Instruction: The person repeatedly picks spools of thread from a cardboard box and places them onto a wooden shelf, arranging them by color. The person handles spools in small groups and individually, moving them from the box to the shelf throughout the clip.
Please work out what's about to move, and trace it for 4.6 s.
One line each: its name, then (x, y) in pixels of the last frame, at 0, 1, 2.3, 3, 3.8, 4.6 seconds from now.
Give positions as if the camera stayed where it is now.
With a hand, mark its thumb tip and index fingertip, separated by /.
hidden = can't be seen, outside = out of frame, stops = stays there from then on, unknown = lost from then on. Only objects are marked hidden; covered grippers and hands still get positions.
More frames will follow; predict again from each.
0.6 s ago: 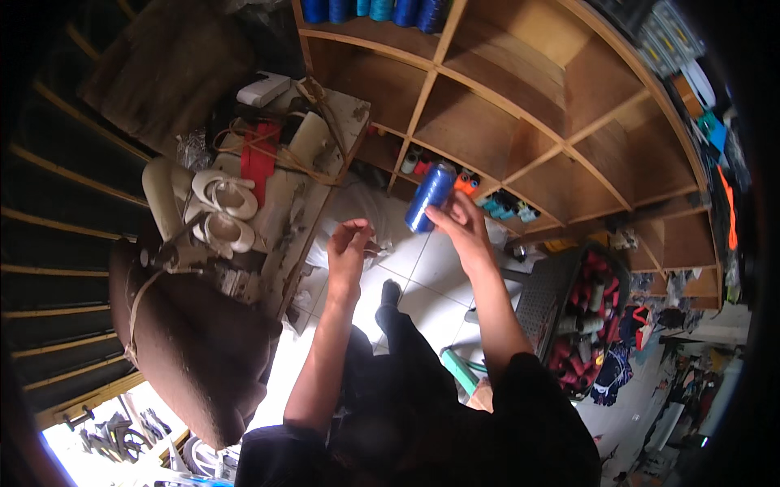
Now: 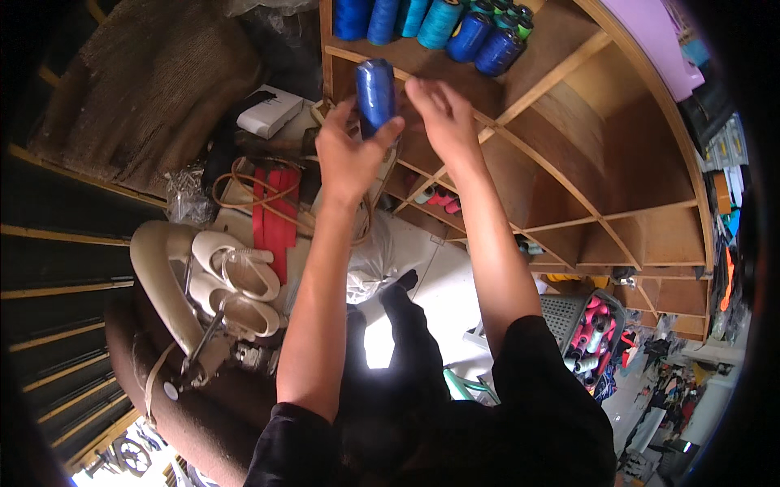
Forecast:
shiny dark blue thread spool: (375, 97) (390, 13) (396, 23) (396, 23) hidden hidden
medium blue thread spool: (383, 19) (416, 26) (425, 29) (425, 29) hidden hidden
left hand: (395, 122)/(371, 104) (381, 49)/(336, 24) (371, 85)/(353, 75) (389, 326)/(391, 318) (502, 460)/(506, 460) (493, 455)/(501, 454)
right hand: (405, 87)/(408, 84) (393, 52)/(423, 44) (403, 62)/(440, 56) (426, 416)/(430, 417) (461, 479)/(463, 477) (482, 471)/(478, 469)

